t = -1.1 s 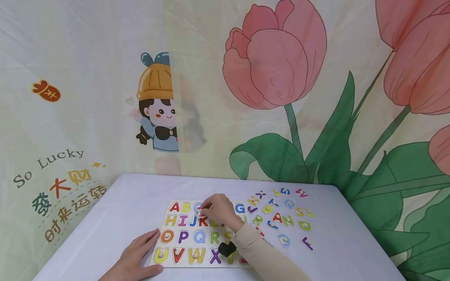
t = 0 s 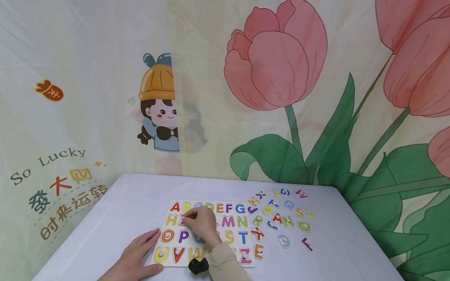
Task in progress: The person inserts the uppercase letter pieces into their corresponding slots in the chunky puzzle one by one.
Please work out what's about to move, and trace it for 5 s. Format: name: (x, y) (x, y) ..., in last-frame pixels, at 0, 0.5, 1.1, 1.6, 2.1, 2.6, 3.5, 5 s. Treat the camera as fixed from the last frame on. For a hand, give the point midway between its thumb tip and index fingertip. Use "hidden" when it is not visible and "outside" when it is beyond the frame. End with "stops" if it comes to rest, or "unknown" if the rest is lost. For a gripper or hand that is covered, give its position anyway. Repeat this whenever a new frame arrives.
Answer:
right hand: (181, 220) (180, 220) (179, 220) (185, 219) (234, 200) (253, 201) (251, 199) (248, 200)

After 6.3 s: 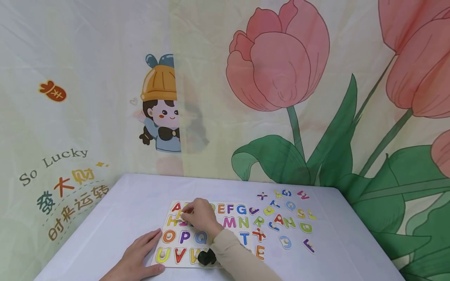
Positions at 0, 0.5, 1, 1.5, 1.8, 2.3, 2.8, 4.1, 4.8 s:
yellow letter H piece: (180, 215) (174, 219) stops
purple letter P piece: (254, 211) (254, 211) (254, 211) (254, 211) (254, 211) (254, 211) (254, 210) (256, 208) (241, 210)
right hand: (179, 216) (172, 219) (170, 221) (171, 220) (189, 218) (244, 208) (250, 211) (253, 209) (240, 210)

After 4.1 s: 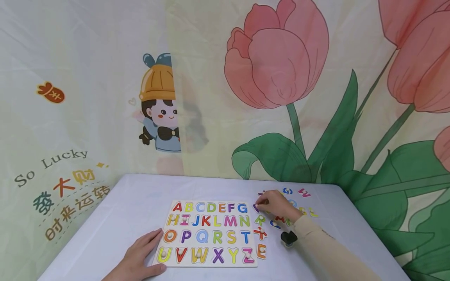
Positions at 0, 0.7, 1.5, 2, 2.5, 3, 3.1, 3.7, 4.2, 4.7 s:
purple letter P piece: (257, 207) (242, 209) (184, 235) stops
green letter R piece: (259, 220) (259, 220) (259, 220) (259, 220) (259, 220) (259, 220) (259, 220) (259, 220) (249, 221) (226, 231)
right hand: (254, 207) (240, 209) (182, 236) (181, 237) (203, 228) (255, 216) (260, 217) (259, 220) (249, 221) (224, 231)

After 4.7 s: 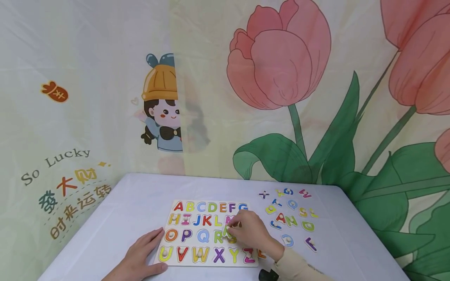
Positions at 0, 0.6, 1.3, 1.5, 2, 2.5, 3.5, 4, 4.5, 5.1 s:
green letter R piece: (227, 230) (217, 235) stops
purple letter X piece: (264, 194) (264, 194) (264, 194) (264, 194) (264, 194) (264, 194) (252, 195) (237, 210) (224, 238) (219, 254)
right hand: (225, 230) (215, 235) (215, 235) (222, 230) (255, 199) (264, 194) (250, 195) (234, 213) (221, 241) (214, 256)

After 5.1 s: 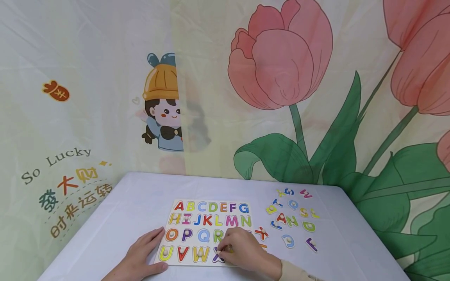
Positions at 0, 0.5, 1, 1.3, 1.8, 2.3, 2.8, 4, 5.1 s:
yellow-green letter B piece: (271, 209) (271, 209) (271, 209) (271, 209) (271, 210) (271, 209) (265, 211) (191, 206) (189, 205)
right hand: (215, 256) (215, 257) (244, 224) (264, 210) (269, 210) (269, 210) (263, 210) (191, 206) (188, 206)

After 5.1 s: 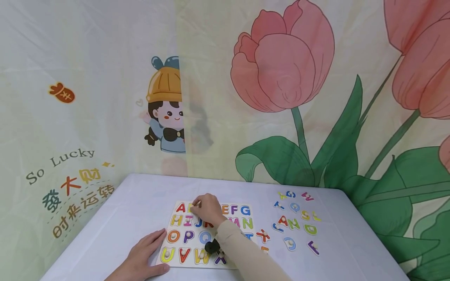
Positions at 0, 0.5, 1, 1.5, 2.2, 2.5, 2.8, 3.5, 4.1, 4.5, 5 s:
blue letter T piece: (278, 205) (278, 205) (278, 203) (278, 203) (267, 215) (258, 225) (249, 234) (248, 239) stops
right hand: (190, 207) (235, 204) (276, 204) (278, 206) (265, 217) (257, 226) (249, 234) (244, 240) (267, 209) (281, 195) (280, 197)

